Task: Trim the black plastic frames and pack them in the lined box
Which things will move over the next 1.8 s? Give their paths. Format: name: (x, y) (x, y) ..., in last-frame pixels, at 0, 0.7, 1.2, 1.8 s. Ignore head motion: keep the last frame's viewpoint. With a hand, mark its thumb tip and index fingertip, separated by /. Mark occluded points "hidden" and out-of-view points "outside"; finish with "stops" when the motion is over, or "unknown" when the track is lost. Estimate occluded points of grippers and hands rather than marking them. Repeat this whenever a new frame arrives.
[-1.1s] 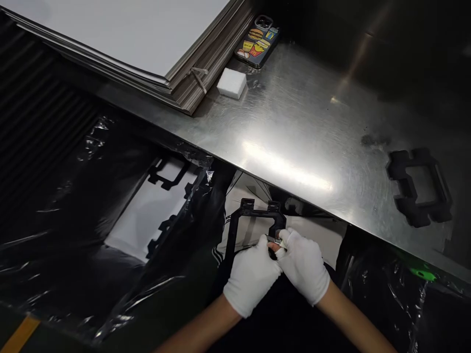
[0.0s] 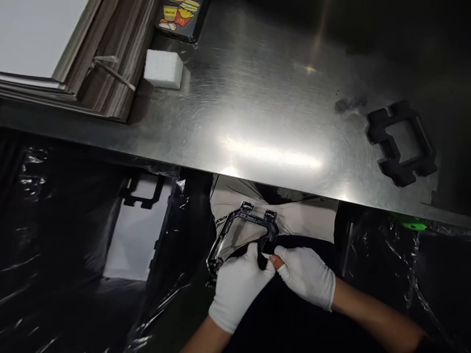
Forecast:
black plastic frame: (243, 240) (243, 246) (160, 204) (241, 131)
metal utility knife: (269, 257) (272, 253) (328, 217) (269, 163)
left hand: (265, 256)/(254, 257) (270, 256)/(254, 265) (162, 230)/(188, 263) (254, 119)/(255, 154)
right hand: (273, 257)/(278, 266) (276, 254)/(280, 269) (332, 227)/(331, 237) (278, 170)/(275, 167)

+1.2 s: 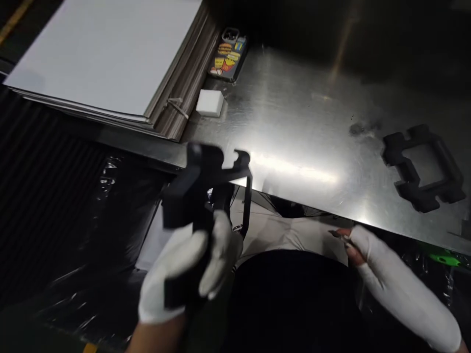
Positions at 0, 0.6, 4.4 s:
black plastic frame: (206, 211) (265, 155) hidden
metal utility knife: (340, 235) (286, 179) (236, 187)
white separator sheet: (110, 54) (110, 54) outside
left hand: (209, 231)/(218, 260) (276, 145)/(275, 174) unknown
right hand: (344, 246)/(343, 256) (293, 185)/(291, 182) (127, 106)/(141, 116)

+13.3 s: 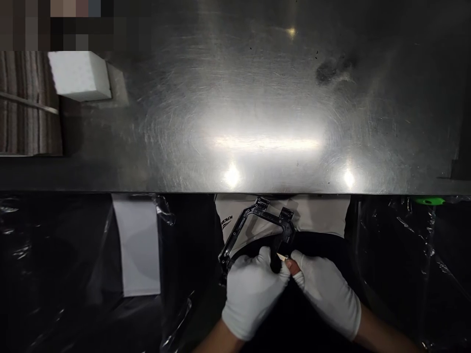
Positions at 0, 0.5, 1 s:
black plastic frame: (256, 238) (253, 238) (152, 265)
metal utility knife: (283, 258) (291, 253) (343, 196)
left hand: (282, 255)/(269, 267) (278, 249)/(267, 265) (124, 240)/(150, 332)
right hand: (285, 259)/(291, 277) (293, 257)/(301, 275) (335, 198)/(328, 203)

